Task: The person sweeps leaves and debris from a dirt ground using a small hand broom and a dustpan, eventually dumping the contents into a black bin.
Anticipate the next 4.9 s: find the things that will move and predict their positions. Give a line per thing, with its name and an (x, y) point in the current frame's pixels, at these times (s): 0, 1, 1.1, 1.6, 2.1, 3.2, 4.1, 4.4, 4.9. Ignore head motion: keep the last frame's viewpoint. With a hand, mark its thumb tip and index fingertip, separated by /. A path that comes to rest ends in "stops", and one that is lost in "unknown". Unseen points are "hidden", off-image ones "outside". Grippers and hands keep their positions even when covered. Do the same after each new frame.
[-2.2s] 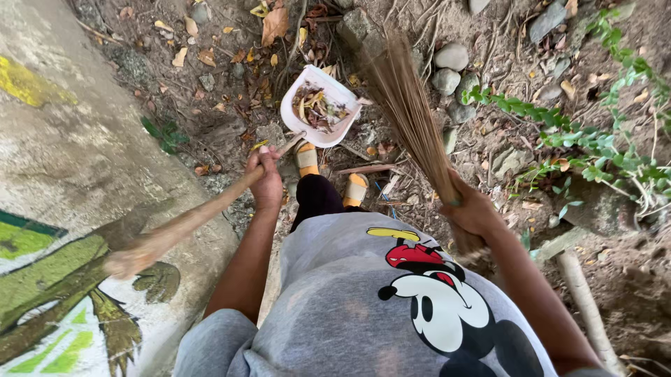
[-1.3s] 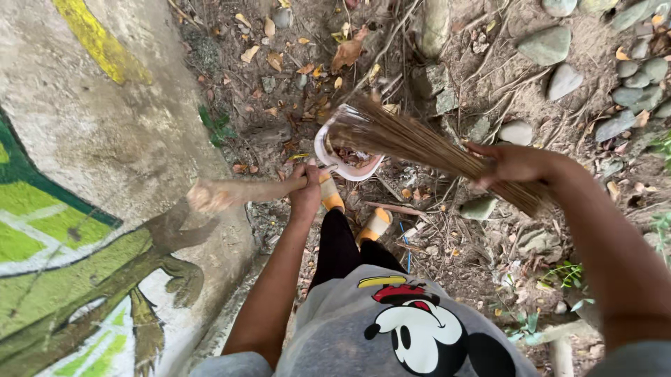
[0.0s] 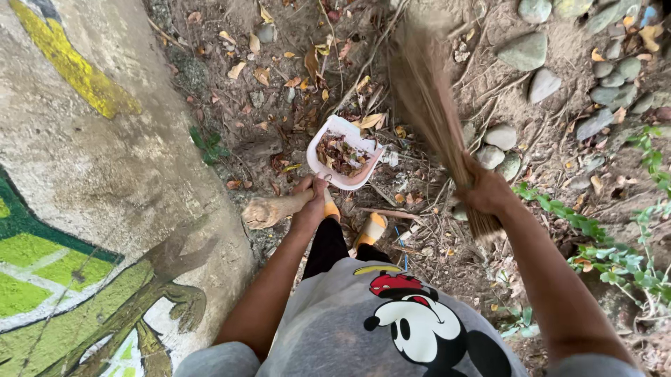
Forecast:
stick hand broom: (440, 126) (412, 163) (430, 164) (411, 205) (413, 202) (429, 189) (445, 222) (422, 243) (409, 251)
white dustpan with long wooden handle: (344, 154) (345, 158) (341, 164) (326, 181) (332, 188) (339, 197) (335, 205) (336, 217) (337, 224)
long pale dry leaf: (370, 120) (370, 120) (370, 120) hidden hidden (374, 189) (363, 201) (361, 208) (346, 210)
left hand: (322, 177)/(321, 188) (305, 199)/(310, 209) (296, 219)/(302, 230) (297, 207)/(301, 216) (315, 203)/(316, 208) (320, 219)/(322, 226) (302, 243)/(301, 250) (315, 242)/(316, 249) (317, 247)/(320, 243)
right hand: (451, 198)/(468, 152) (429, 216)/(437, 181) (451, 224)/(458, 181) (437, 251)/(438, 212) (446, 249)/(441, 207) (441, 245)/(447, 206) (457, 290)/(472, 253) (434, 299)/(447, 263) (423, 313)/(435, 275)

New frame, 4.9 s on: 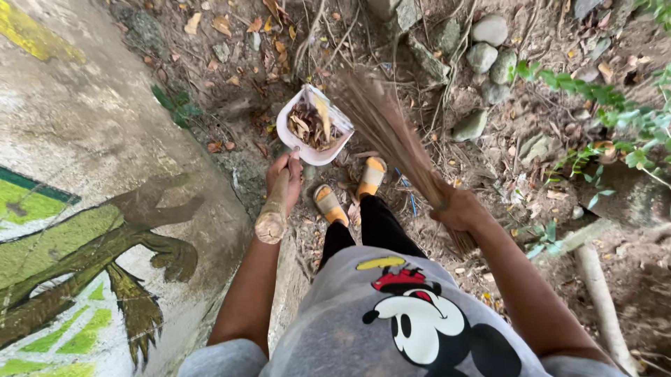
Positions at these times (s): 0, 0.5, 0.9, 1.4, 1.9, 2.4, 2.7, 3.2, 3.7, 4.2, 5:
stick hand broom: (404, 152) (400, 152) (373, 171) (374, 159) (371, 172) (392, 194) (410, 172) (389, 171) (400, 197) (384, 169) (400, 172)
white dustpan with long wooden handle: (313, 127) (308, 131) (300, 147) (300, 143) (301, 148) (308, 141) (308, 148) (304, 146) (304, 157) (306, 151) (304, 158)
flat wooden stick: (367, 154) (367, 154) (367, 154) (367, 154) (367, 154) (367, 154) (372, 158) (365, 160) (357, 162) (349, 164) (327, 174)
long pale dry leaf: (323, 115) (313, 118) (301, 132) (302, 130) (304, 135) (314, 129) (314, 137) (308, 132) (310, 142) (311, 140) (309, 147)
left hand: (295, 156)/(300, 156) (274, 176)/(278, 177) (284, 178)/(287, 188) (285, 176)/(286, 185) (281, 186)/(285, 185) (295, 193)/(294, 187) (294, 193)/(293, 187) (298, 192)/(296, 195) (291, 207)/(290, 200) (299, 196)/(298, 201) (289, 190)/(290, 182)
right hand: (430, 216)/(437, 174) (424, 221)/(437, 181) (393, 222)/(401, 183) (403, 209)/(403, 172) (400, 229)/(403, 190) (419, 262)/(427, 222) (410, 224)/(423, 192) (398, 226)/(406, 193) (403, 252)/(414, 218) (400, 223)/(408, 188) (411, 228)/(416, 193)

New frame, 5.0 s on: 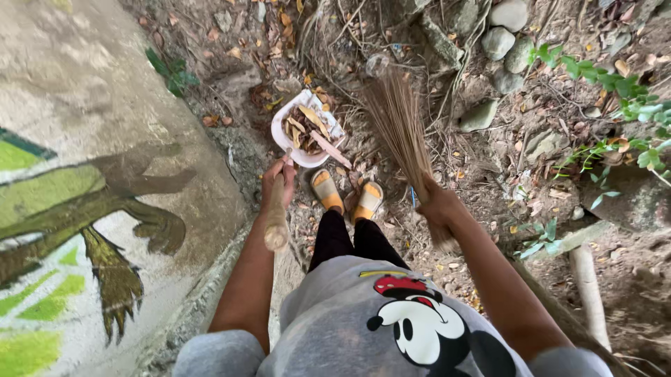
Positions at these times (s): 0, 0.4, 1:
stick hand broom: (409, 152) (421, 142) (365, 137)
white dustpan with long wooden handle: (307, 130) (296, 132) (264, 136)
long pale dry leaf: (313, 119) (303, 122) (263, 121)
left hand: (289, 163)/(290, 155) (270, 168)/(274, 163) (252, 173)/(259, 171)
right hand: (417, 212)/(424, 175) (436, 212)/(445, 168) (376, 188)/(385, 149)

